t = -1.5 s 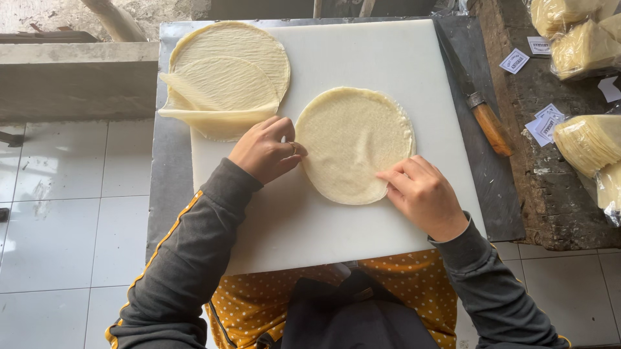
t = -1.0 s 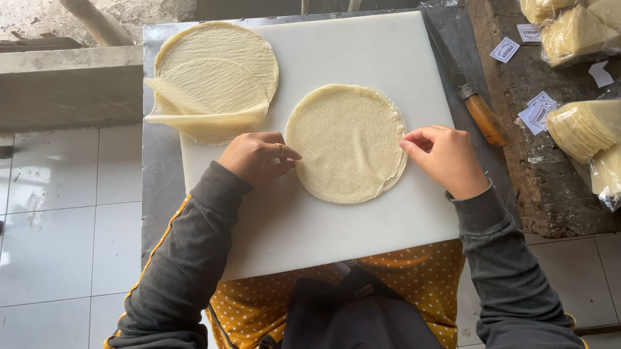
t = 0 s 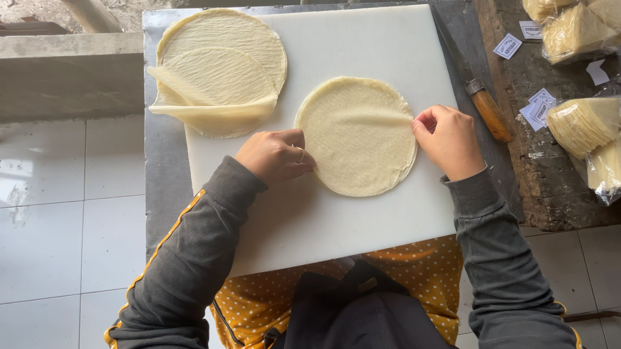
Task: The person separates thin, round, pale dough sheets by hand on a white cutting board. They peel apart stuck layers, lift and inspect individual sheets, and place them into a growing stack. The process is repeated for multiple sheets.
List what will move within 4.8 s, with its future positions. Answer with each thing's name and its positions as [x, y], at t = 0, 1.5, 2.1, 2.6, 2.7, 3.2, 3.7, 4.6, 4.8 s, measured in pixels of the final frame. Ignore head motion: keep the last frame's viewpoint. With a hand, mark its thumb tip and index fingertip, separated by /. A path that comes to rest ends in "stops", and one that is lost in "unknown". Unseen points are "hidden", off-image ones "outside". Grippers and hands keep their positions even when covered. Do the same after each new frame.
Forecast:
thin round dough sheet: [214, 92] [293, 135] [385, 141] [365, 126] [359, 134] [357, 139] [356, 140] [378, 116] [374, 87]
left hand: [310, 169]/[313, 164] [269, 126]/[269, 121] [311, 104]/[296, 76] [329, 155]/[327, 155] [324, 167]/[323, 167] [302, 165]/[304, 156] [346, 204]/[352, 183] [332, 84]/[329, 77] [321, 111]/[321, 105]
right hand: [415, 122]/[420, 122] [303, 147]/[309, 104] [409, 98]/[418, 84] [411, 154]/[406, 150] [402, 173]/[398, 167] [391, 188]/[388, 181] [388, 186]/[387, 177] [452, 82]/[460, 79] [427, 112]/[435, 107]

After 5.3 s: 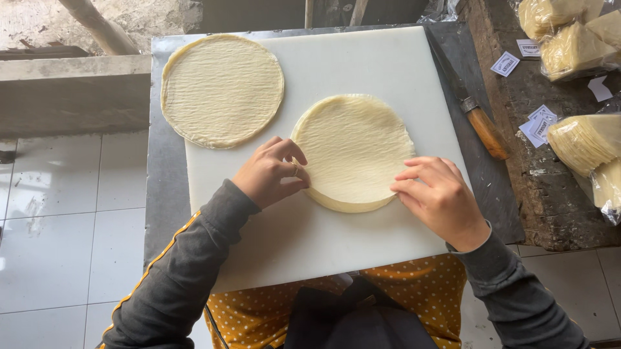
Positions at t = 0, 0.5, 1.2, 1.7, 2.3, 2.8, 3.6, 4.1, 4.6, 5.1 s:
stack of round dough sheets: [222, 91] [222, 91] [222, 91] [222, 91] [222, 91] [222, 91] [209, 83] [213, 103] [27, 100] [237, 100]
thin bunch of stuck dough sheets: hidden hidden hidden hidden hidden hidden [248, 78] [256, 86] [350, 16] [468, 13]
left hand: [304, 185]/[303, 181] [304, 188]/[297, 183] [345, 182]/[327, 123] [338, 177]/[303, 120] [333, 149]/[310, 123] [272, 96]/[268, 96] [191, 71]/[194, 74] [212, 70]/[199, 56] outside [199, 66]/[189, 64]
right hand: [399, 192]/[397, 187] [393, 200]/[389, 193] [363, 161]/[359, 135] [383, 109]/[387, 101] [337, 152]/[354, 99] [330, 126]/[336, 102] [261, 88]/[265, 46] [251, 102]/[243, 86] outside outside

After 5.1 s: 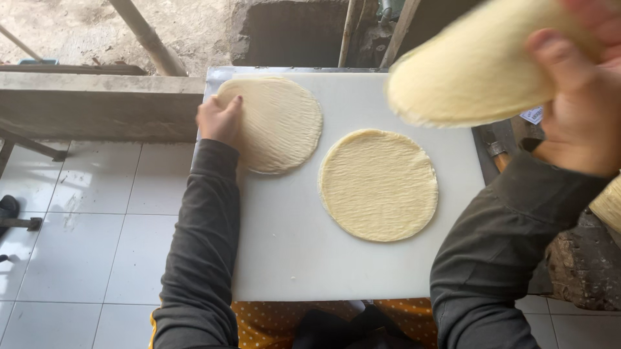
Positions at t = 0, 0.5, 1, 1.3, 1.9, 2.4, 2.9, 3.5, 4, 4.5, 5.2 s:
thin bunch of stuck dough sheets: [490, 66] [357, 143] [373, 180] [314, 126] [313, 131] [321, 136] [324, 130] [370, 99] [364, 79] [358, 77] [348, 95]
left hand: [237, 92]/[228, 90] [244, 112]/[299, 102] [328, 154]/[333, 162] [323, 141]/[331, 138] [338, 150]/[337, 147] [340, 158]/[331, 163] [338, 147]/[330, 147] [360, 72]/[365, 68] [340, 62]/[358, 50] [352, 57]/[355, 45] [347, 51]/[365, 30]
right hand: [539, 48]/[554, 19] [393, 128]/[407, 38] [384, 156]/[382, 100] [377, 122]/[379, 115] [347, 142]/[347, 132] [353, 136]/[357, 134] [353, 148]/[350, 142] [384, 78]/[376, 68] [382, 61]/[374, 49] [386, 63]/[381, 43] [401, 72]/[380, 58]

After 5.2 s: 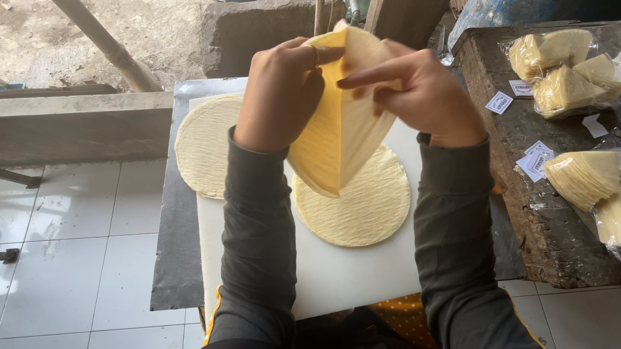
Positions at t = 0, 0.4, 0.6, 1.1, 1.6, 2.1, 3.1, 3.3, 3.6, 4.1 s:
thin bunch of stuck dough sheets: [322, 116] [316, 135] [320, 121] [300, 82] [236, 150] stops
thin round dough sheet: [367, 105] [363, 122] [376, 97] [431, 70] [488, 82] [406, 202] [351, 193] [382, 126] [362, 174] [359, 180]
left hand: [320, 71]/[335, 50] [305, 73]/[327, 68] [306, 74]/[300, 65] [234, 64]/[245, 50] [203, 126]/[215, 121] [369, 207]/[362, 159] [360, 144]/[370, 139] [352, 127]/[357, 91] [331, 205]/[339, 190] [313, 210]/[327, 202]
right hand: [377, 87]/[354, 75] [352, 95]/[342, 86] [382, 84]/[369, 73] [470, 51]/[478, 23] [491, 72]/[488, 49] [421, 180]/[391, 118] [405, 200]/[388, 188] [421, 145]/[427, 140] [407, 206]/[406, 201] [408, 224]/[394, 219]

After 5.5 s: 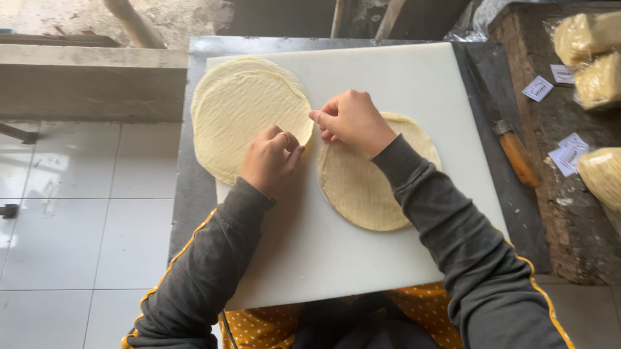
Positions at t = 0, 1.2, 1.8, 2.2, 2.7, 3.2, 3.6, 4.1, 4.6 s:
left hand: [300, 149]/[295, 148] [276, 130]/[276, 128] [290, 141]/[284, 140] [293, 148]/[283, 146] [287, 151]/[279, 150] [272, 135]/[272, 131] [270, 139]/[277, 129] [267, 130]/[277, 120] [265, 135]/[279, 122]
right hand: [313, 116]/[320, 125] [292, 133]/[287, 130] [294, 123]/[289, 121] [293, 144]/[292, 123] [294, 148]/[292, 113] [295, 143]/[287, 141] [293, 144]/[278, 125] [294, 137]/[288, 123] [296, 135]/[286, 113]

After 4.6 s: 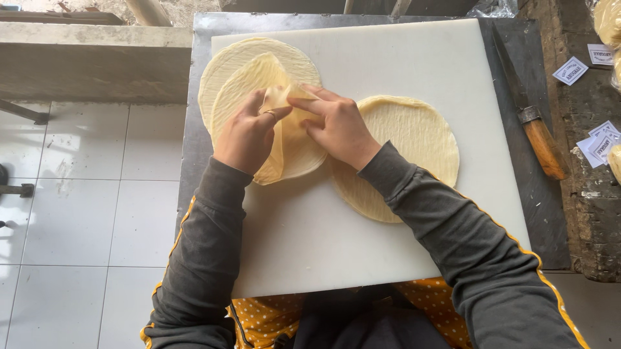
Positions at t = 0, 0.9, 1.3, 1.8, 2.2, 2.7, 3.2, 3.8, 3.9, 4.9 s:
thin bunch of stuck dough sheets: [260, 112] [364, 2] [371, 103] [424, 99] [407, 75] [381, 61] [394, 59] [396, 69] [395, 42] outside
thin round dough sheet: hidden hidden hidden [466, 116] [425, 86] [444, 73] [464, 74] [455, 84] [466, 54] [438, 18]
left hand: [271, 121]/[285, 107] [331, 9]/outside [383, 66]/[374, 54] [450, 50]/[427, 21] [464, 14]/outside outside outside outside outside outside
right hand: [304, 121]/[293, 97] [407, 12]/outside [423, 108]/outside [468, 36]/[454, 25] [459, 19]/outside [478, 9]/[469, 12] outside [472, 8]/[464, 0] outside outside

